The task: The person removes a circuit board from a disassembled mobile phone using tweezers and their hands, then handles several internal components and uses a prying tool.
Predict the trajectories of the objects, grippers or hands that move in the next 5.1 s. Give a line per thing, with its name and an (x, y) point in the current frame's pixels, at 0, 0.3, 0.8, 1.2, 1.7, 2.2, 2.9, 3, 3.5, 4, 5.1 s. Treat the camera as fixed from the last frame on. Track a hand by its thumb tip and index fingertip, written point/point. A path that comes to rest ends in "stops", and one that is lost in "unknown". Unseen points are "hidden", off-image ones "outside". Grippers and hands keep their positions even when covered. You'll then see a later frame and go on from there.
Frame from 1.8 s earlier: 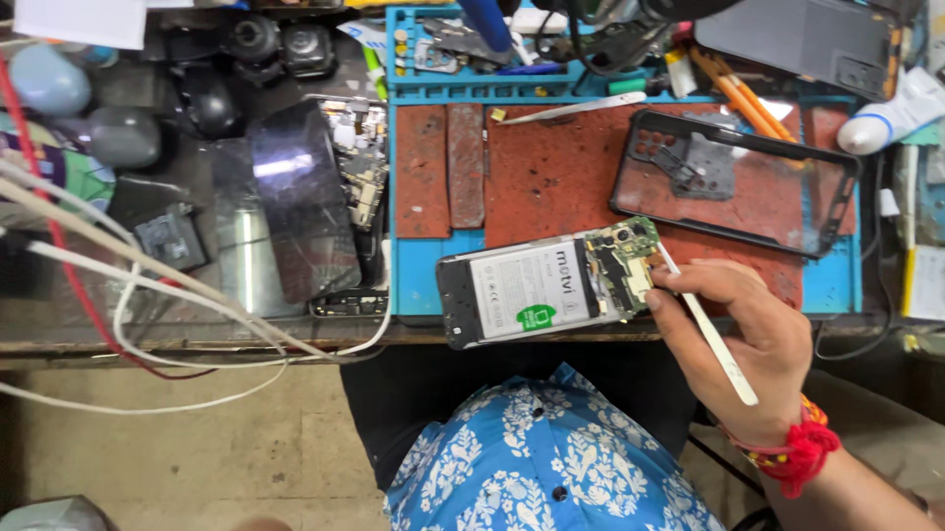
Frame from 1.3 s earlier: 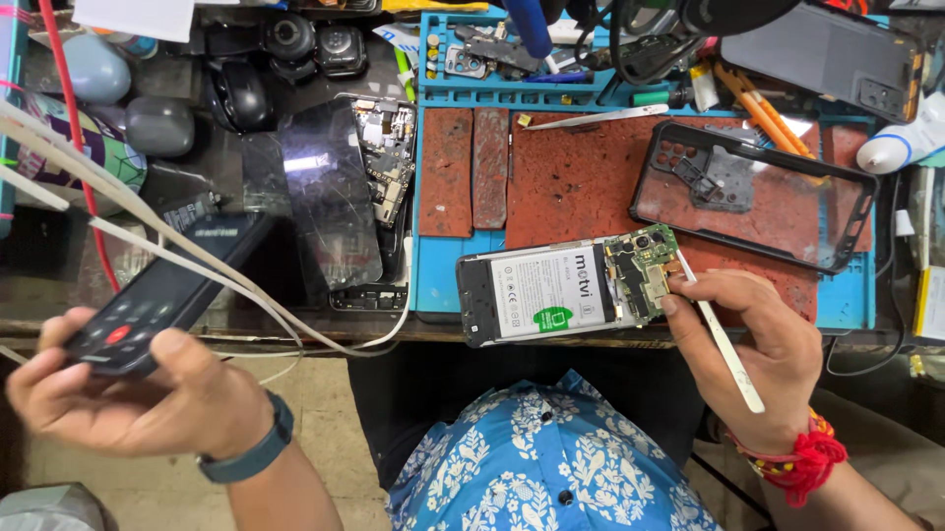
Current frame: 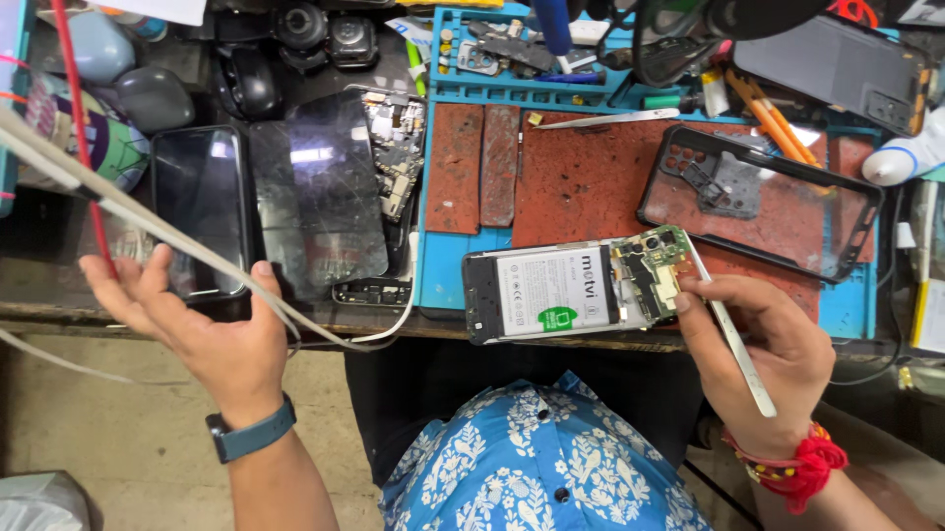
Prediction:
green circuit board: (653, 273) (661, 275) (718, 278) (762, 292) (742, 239) (719, 264) (695, 355) (692, 365) (699, 343) (693, 332) (677, 329)
metal tweezers: (728, 324) (749, 325) (802, 340) (845, 361) (826, 296) (816, 310) (812, 372) (806, 377) (917, 361) (815, 425) (728, 386)
opened phone body with white battery: (564, 291) (564, 291) (564, 291) (577, 287) (505, 222) (509, 214) (501, 221) stops
clear phone case with black rim: (760, 202) (760, 202) (760, 202) (760, 202) (760, 202) (767, 201) (748, 245) stops
left hand: (262, 272)/(168, 257) (260, 279)/(174, 266) (278, 339)/(178, 355) (568, 346)/(568, 227) (493, 274)/(480, 156) (498, 271)/(488, 157) (670, 382)/(651, 272) (647, 322)/(671, 289) (644, 303)/(718, 306) (619, 268)/(678, 255) (636, 255)/(732, 257)
right hand: (685, 301)/(700, 283) (704, 298)/(724, 280) (757, 312)/(784, 306) (796, 330)/(829, 327) (780, 272)/(804, 256) (765, 295)/(782, 273) (758, 377)/(773, 354) (752, 383)/(767, 363) (895, 345)/(882, 316) (718, 380)/(762, 408) (671, 374)/(685, 348)

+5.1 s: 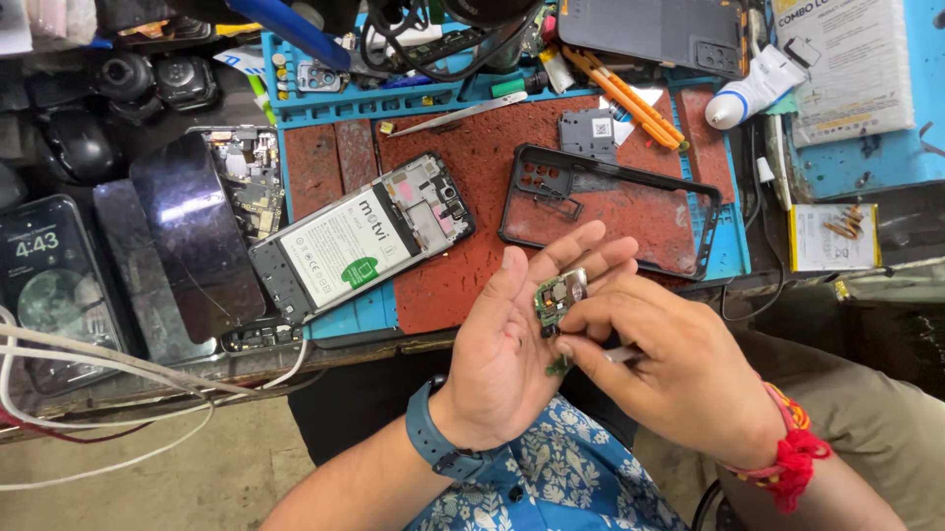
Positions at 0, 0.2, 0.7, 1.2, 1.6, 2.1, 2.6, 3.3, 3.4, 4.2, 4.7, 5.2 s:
green circuit board: (561, 310) (567, 309) (569, 310) (568, 294) (568, 294) (571, 279) (573, 280) (578, 279) (579, 279) (589, 292) (583, 283) (568, 292)
metal tweezers: (617, 354) (610, 331) (607, 315) (607, 317) (624, 315) (672, 295) (671, 304) (646, 341) (647, 349) (653, 364) (657, 359) (799, 307)
left hand: (503, 248)/(600, 229) (511, 246)/(613, 231) (532, 251)/(618, 230) (524, 232)/(606, 216) (522, 263)/(583, 207) (563, 270)/(563, 226) (575, 279)/(561, 236) (579, 291)/(562, 253) (582, 290)/(561, 252) (595, 307)/(568, 279) (586, 299)/(555, 256) (562, 279)/(532, 234)
right hand: (567, 354)/(573, 326) (571, 350)/(580, 323) (579, 344)/(591, 324) (571, 335)/(576, 299) (586, 325)/(587, 292) (608, 309)/(608, 272) (605, 296)/(618, 274) (609, 290)/(627, 282) (609, 287)/(628, 282) (617, 292)/(633, 287) (614, 290)/(635, 284) (778, 289)/(716, 293)

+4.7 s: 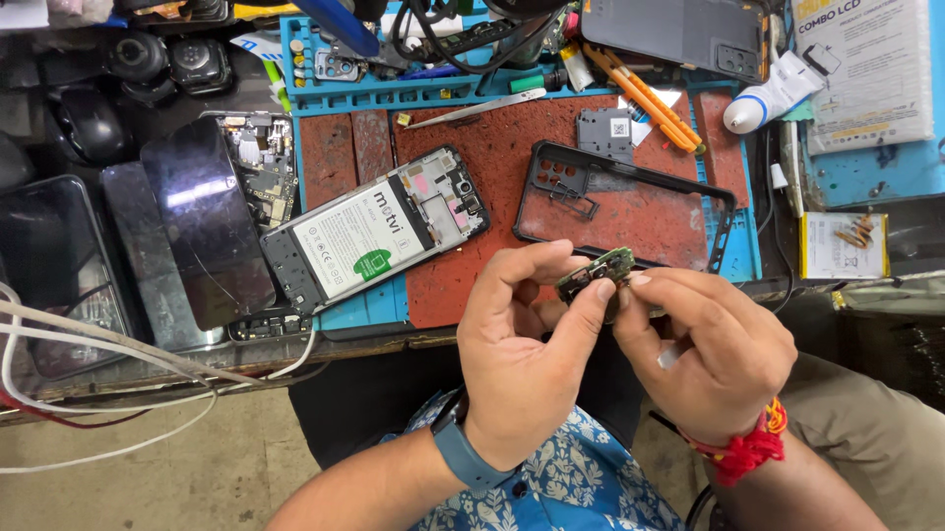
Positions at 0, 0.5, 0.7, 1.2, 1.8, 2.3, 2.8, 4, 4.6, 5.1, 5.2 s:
green circuit board: (596, 277) (579, 286) (575, 290) (568, 295) (571, 293) (574, 289) (576, 289) (617, 303) (618, 313) stops
metal tweezers: (669, 355) (814, 307) (776, 329) (657, 382) (655, 377) (668, 373) (700, 379) (700, 356) (685, 377) stops
left hand: (600, 293)/(569, 249) (574, 272)/(544, 225) (569, 269)/(544, 229) (569, 275)/(545, 236) (575, 275)/(548, 234) (581, 281)/(554, 223) (585, 283)/(557, 219) (609, 322)/(585, 252) (614, 333)/(574, 291) (616, 329)/(577, 279) (616, 327)/(573, 271)
right hand: (626, 285)/(649, 279) (794, 288)/(730, 291) (884, 326)/(765, 330) (612, 361)/(647, 374) (615, 349)/(635, 349) (623, 348)/(645, 342) (642, 342)/(672, 345) (626, 330)/(644, 304) (629, 327)/(661, 312) (631, 327)/(664, 319) (633, 325)/(665, 321)

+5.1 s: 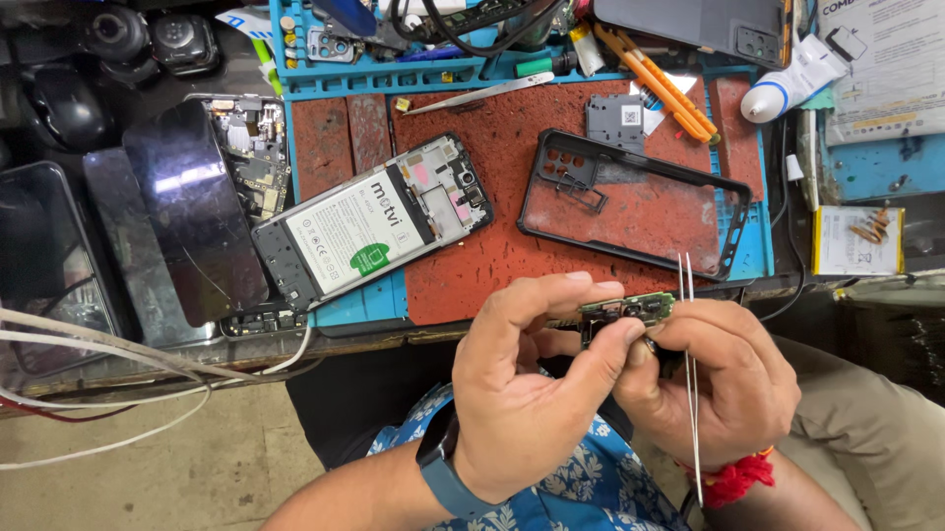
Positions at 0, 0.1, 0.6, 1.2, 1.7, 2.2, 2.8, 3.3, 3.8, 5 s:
green circuit board: (625, 316) (625, 315) (599, 294) (583, 299) (602, 286) (577, 311) (586, 324) (592, 326) (591, 332) (592, 308)
metal tweezers: (691, 381) (693, 378) (741, 344) (730, 270) (753, 318) (731, 354) (693, 370) (665, 345) (654, 338) (721, 299)
tiny black camera module: hidden hidden (681, 296) hidden hidden (692, 233) stops
left hand: (626, 334)/(587, 281) (627, 332)/(583, 272) (597, 305)/(550, 239) (581, 288)/(548, 228) (590, 294)/(565, 224) (546, 240)/(624, 233) (555, 250)/(640, 250) (563, 252)/(640, 247) (570, 252)/(621, 237) (561, 235)/(627, 230)
right hand: (640, 331)/(676, 323) (643, 328)/(677, 324) (688, 295)/(697, 293) (677, 221)/(684, 199) (678, 259)/(690, 237) (666, 319)/(678, 291) (614, 350)/(631, 320) (611, 319)/(613, 295) (608, 313)/(608, 285) (666, 267)/(671, 254)

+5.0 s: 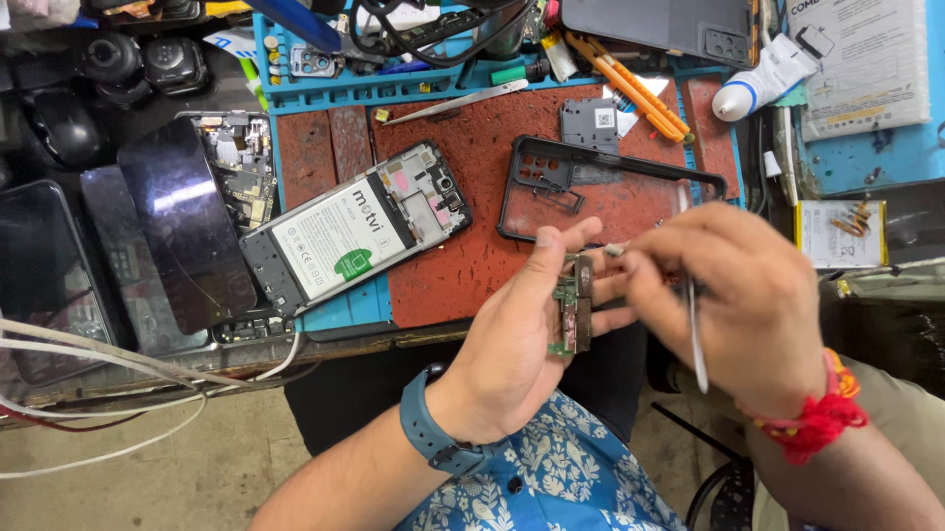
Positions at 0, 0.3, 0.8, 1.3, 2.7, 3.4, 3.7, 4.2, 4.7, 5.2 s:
green circuit board: (571, 304) (566, 304) (572, 309) (574, 316) (570, 308) (590, 277) (595, 275) (586, 283) (592, 306) (584, 338)
metal tweezers: (691, 288) (691, 252) (630, 311) (626, 312) (703, 256) (677, 341) (703, 310) (680, 318) (655, 326) (646, 335)
small square silver camera module: (614, 251) (632, 212) (615, 234) stops
small camera module with orange flex: hidden hidden hidden hidden (640, 230) (636, 201) stops
left hand: (536, 234)/(603, 228) (530, 231)/(601, 229) (546, 237)/(619, 235) (553, 239)/(616, 235) (538, 233)/(608, 231) (561, 263)/(573, 210) (528, 254)/(579, 223) (525, 252)/(607, 235) (528, 262)/(621, 257) (552, 276)/(634, 267)
right hand: (638, 260)/(641, 247) (645, 222)/(651, 205) (583, 299)/(583, 277) (587, 303)/(590, 279) (661, 239)/(666, 230) (607, 337)/(624, 292) (634, 292)/(637, 259) (612, 302)/(623, 275) (603, 329)/(598, 297) (599, 336)/(587, 302)

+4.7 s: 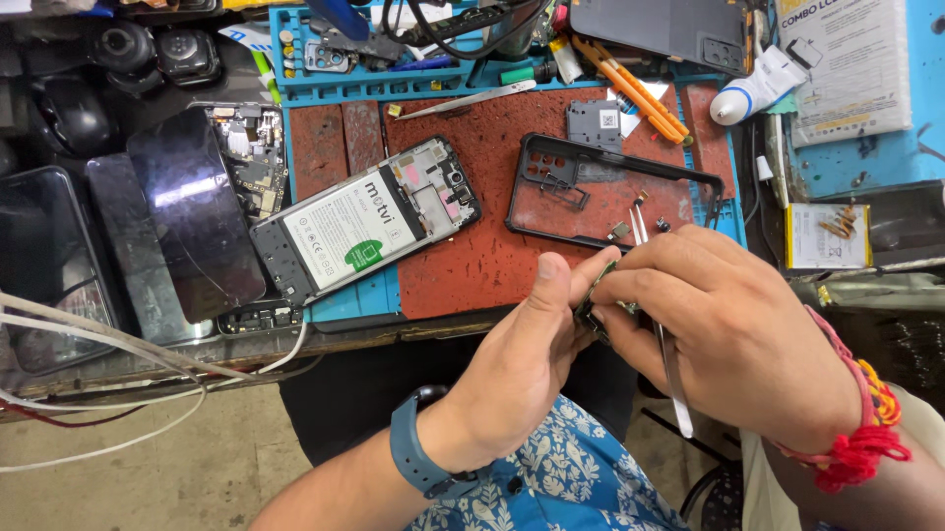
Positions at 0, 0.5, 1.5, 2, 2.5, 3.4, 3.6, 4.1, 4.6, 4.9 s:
green circuit board: (600, 302) (591, 334) (588, 387) (591, 400) (593, 411) (588, 405) (587, 403) (591, 393) (615, 378) (619, 382)
metal tweezers: (661, 322) (653, 331) (665, 368) (670, 392) (673, 383) (671, 387) (677, 384) (671, 375) (747, 364) (812, 349)
left hand: (539, 257)/(625, 255) (563, 271)/(638, 264) (573, 304)/(646, 363) (613, 342)/(655, 396) (608, 332)/(662, 372) (622, 334)/(657, 387) (598, 308)/(658, 367) (594, 298)/(662, 355) (550, 269)/(661, 324) (531, 256)/(655, 310)
right hand: (610, 325)/(606, 293) (605, 332)/(595, 298) (613, 386)/(599, 344) (621, 400)/(631, 378) (617, 395)/(639, 373) (622, 396)/(638, 374) (623, 401)/(616, 371) (625, 389)/(606, 353) (672, 361)/(679, 319) (796, 323)/(749, 314)

